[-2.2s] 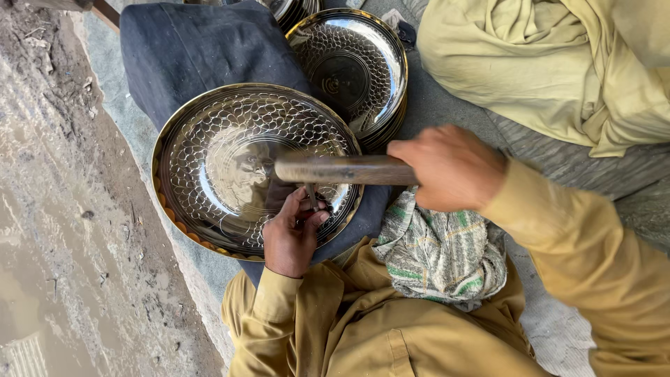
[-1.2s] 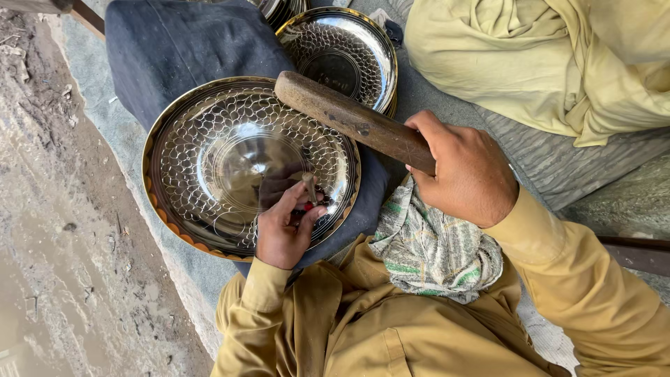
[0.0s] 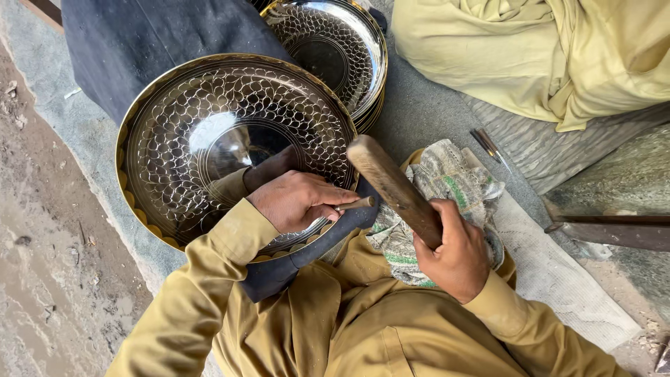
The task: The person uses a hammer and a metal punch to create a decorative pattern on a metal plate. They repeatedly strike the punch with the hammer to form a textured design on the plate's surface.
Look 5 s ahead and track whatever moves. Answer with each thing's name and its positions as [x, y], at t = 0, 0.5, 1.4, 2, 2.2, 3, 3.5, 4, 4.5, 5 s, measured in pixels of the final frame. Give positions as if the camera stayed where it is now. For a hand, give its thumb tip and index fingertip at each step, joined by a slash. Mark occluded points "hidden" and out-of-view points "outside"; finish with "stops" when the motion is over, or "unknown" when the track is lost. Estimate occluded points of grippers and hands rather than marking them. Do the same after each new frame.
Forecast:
wooden hammering stick: [408, 203] [415, 201] [341, 109] [392, 150] [427, 188] [367, 135] [419, 166] [400, 161] [294, 123] [371, 149]
small metal punch: [352, 205] [347, 200] [276, 180] [240, 193] [251, 194] [288, 176] [325, 179] [247, 189] [252, 194] [262, 187]
left hand: [338, 220]/[363, 198] [335, 217]/[349, 190] [303, 193]/[278, 178] [269, 196]/[243, 177] [276, 201]/[246, 176] [305, 190]/[290, 170] [322, 198]/[325, 170] [277, 195]/[250, 173] [279, 189]/[258, 186] [292, 190]/[282, 182]
right hand: [414, 233]/[428, 206] [422, 230]/[431, 208] [373, 116]/[350, 90] [408, 184]/[416, 153] [415, 207]/[434, 186] [410, 146]/[384, 122] [432, 198]/[438, 175] [413, 193]/[416, 165] [315, 111]/[308, 100] [389, 157]/[367, 134]

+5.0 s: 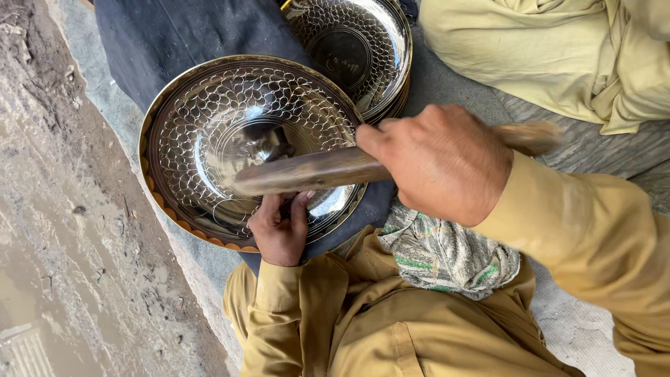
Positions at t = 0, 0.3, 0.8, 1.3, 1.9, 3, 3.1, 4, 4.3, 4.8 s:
wooden hammering stick: [387, 159] [376, 137] [351, 148] [386, 152] [387, 170] [514, 150] [532, 139] [492, 195] [391, 162] [348, 102]
small metal punch: [275, 190] [281, 186] [275, 189] [315, 179] [323, 181] [194, 274] [195, 272] [205, 264] [203, 251] [279, 282]
gold-rimmed patterned metal plate: [253, 153] [253, 153] [253, 153] [253, 153] [253, 153] [253, 153] [253, 153] [284, 205] [285, 206] [290, 194]
left hand: [307, 193]/[296, 185] [298, 192]/[276, 172] [300, 192]/[284, 187] [323, 201]/[314, 170] [322, 203]/[318, 175] [220, 276]/[196, 260] [221, 274]/[196, 258] [212, 241]/[205, 228] [217, 232]/[204, 225] [289, 266]/[281, 268]
right hand: [406, 167]/[383, 143] [404, 145]/[379, 118] [376, 140]/[359, 122] [423, 182]/[414, 142] [438, 195]/[422, 164] [497, 157]/[489, 144] [510, 145]/[510, 139] [460, 199]/[453, 184] [396, 185]/[399, 156] [390, 120]/[359, 75]

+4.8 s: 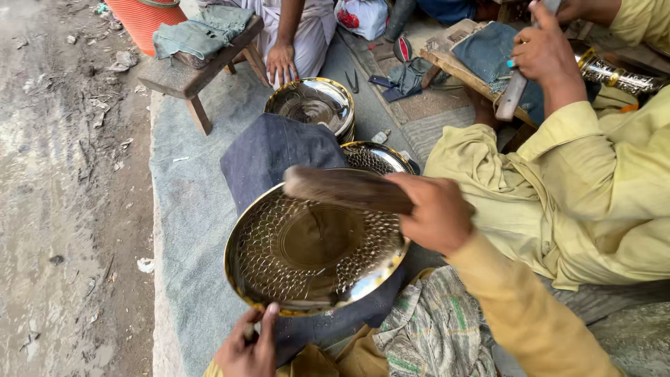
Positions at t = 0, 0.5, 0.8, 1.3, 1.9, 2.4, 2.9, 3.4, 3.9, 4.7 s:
wooden hammering stick: [377, 194] [385, 219] [383, 227] [386, 236] [405, 286] [385, 200] [439, 141] [408, 173] [353, 257] [364, 209]
small metal punch: [250, 335] [194, 365] [257, 293] [275, 259] [342, 269] [219, 344] [279, 367] [227, 317] [215, 272] [177, 290]
gold-rimmed patterned metal plate: [317, 241] [307, 239] [307, 239] [307, 239] [307, 239] [304, 230] [435, 200] [409, 219] [313, 231] [304, 262]
dark blue cloth: [277, 152] [277, 152] [277, 152] [277, 152] [277, 152] [277, 152] [302, 225] [316, 272] [310, 308] [316, 345]
left hand: [266, 321]/[256, 322] [217, 353]/[199, 349] [277, 308]/[260, 283] [291, 267]/[283, 248] [330, 285]/[349, 261] [233, 327]/[233, 322] [320, 357]/[297, 354] [283, 328]/[214, 276] [236, 264]/[234, 254] [228, 278]/[199, 268]
right hand: [400, 213]/[388, 181] [378, 241]/[386, 213] [377, 251]/[381, 238] [377, 251]/[385, 231] [408, 306]/[416, 282] [368, 229]/[387, 218] [492, 158]/[495, 141] [465, 180]/[461, 157] [362, 211]/[377, 199] [370, 230]/[370, 202]

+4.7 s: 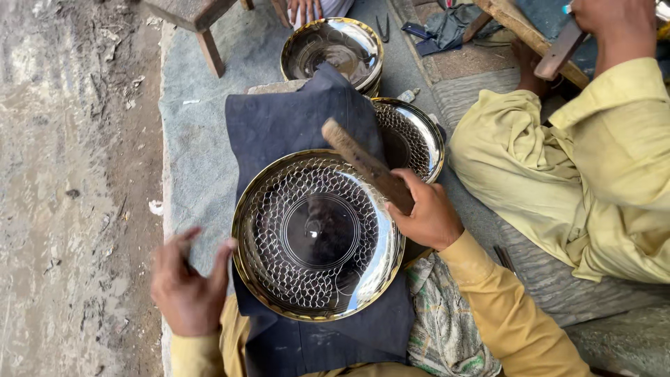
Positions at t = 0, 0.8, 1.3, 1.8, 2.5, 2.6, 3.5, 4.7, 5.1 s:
wooden hammering stick: [382, 180] [406, 198] [394, 185] [401, 226] [406, 218] [417, 228] [365, 217] [405, 269] [419, 279]
small metal punch: [184, 254] [172, 235] [293, 238] [325, 239] [319, 234] [328, 233] hidden [353, 245] [351, 252]
gold-rimmed patterned metal plate: [318, 234] [313, 209] [307, 204] [309, 189] stops
left hand: [237, 245]/[207, 234] [202, 216]/[191, 210] [306, 261]/[297, 233] [325, 258]/[331, 229] [320, 256]/[322, 227] [324, 256]/[331, 226] [309, 247]/[295, 245] [335, 253]/[361, 233] [332, 255]/[358, 240]
right hand: [387, 203]/[389, 172] [390, 218]/[403, 200] [386, 216]/[398, 193] [387, 258]/[404, 229] [388, 250]/[406, 226] [398, 256]/[417, 231] [379, 217]/[365, 202] [401, 299]/[413, 276] [398, 301]/[412, 277]

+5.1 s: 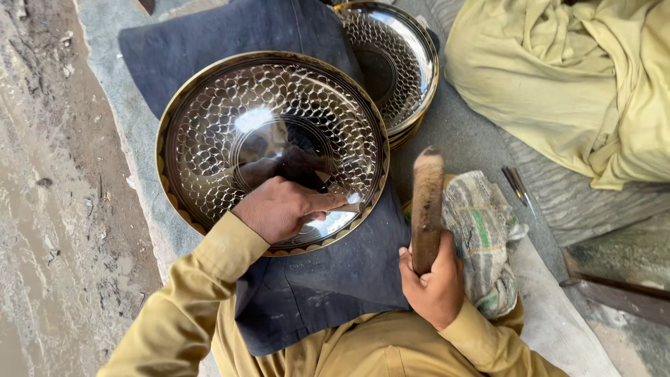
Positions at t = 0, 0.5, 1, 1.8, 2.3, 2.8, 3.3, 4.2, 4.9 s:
wooden hammering stick: [426, 225] [378, 175] [364, 167] [364, 159] [395, 210] [419, 203] [375, 184] [331, 134] [403, 205]
small metal punch: [344, 208] [299, 187] hidden hidden [319, 190] [321, 195] [297, 192] [265, 204] [311, 197]
left hand: [324, 215]/[350, 194] [301, 200]/[298, 179] [287, 204]/[261, 193] [294, 197]/[279, 195] [317, 200]/[322, 180] [313, 206]/[326, 182] [303, 205]/[299, 181] [292, 204]/[273, 197] [315, 209]/[316, 187]
right hand: [405, 252]/[417, 224] [417, 206]/[408, 170] [338, 163]/[316, 135] [380, 155]/[369, 137] [419, 239]/[418, 205] [421, 239]/[429, 206] [413, 203]/[399, 166] [335, 140]/[334, 113] [434, 228]/[424, 192]

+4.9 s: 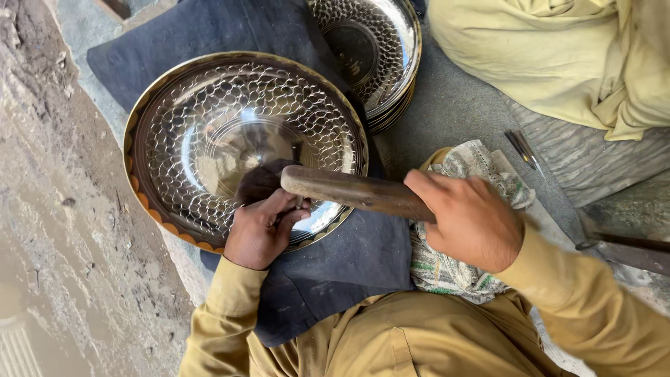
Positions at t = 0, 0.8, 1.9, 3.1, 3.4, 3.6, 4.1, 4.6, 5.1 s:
wooden hammering stick: [393, 198] [399, 199] [329, 172] [382, 172] [428, 203] [403, 210] [389, 177] [383, 134] [357, 159]
small metal punch: [298, 201] [310, 200] [253, 210] [328, 198] [331, 205] [332, 216] [266, 200] [269, 205] [292, 191]
left hand: [304, 213]/[302, 191] [305, 217]/[316, 186] [274, 211]/[261, 207] [322, 220]/[328, 189] [322, 224]/[330, 196] [314, 225]/[337, 202] [294, 207]/[275, 202] [292, 203]/[270, 201] [305, 203]/[295, 181]
right hand: [428, 218]/[412, 182] [397, 235]/[410, 209] [350, 172]/[316, 144] [402, 201]/[404, 168] [430, 231]/[433, 198] [411, 242]/[414, 214] [406, 212]/[406, 170] [329, 144]/[315, 130] [415, 183]/[393, 154]

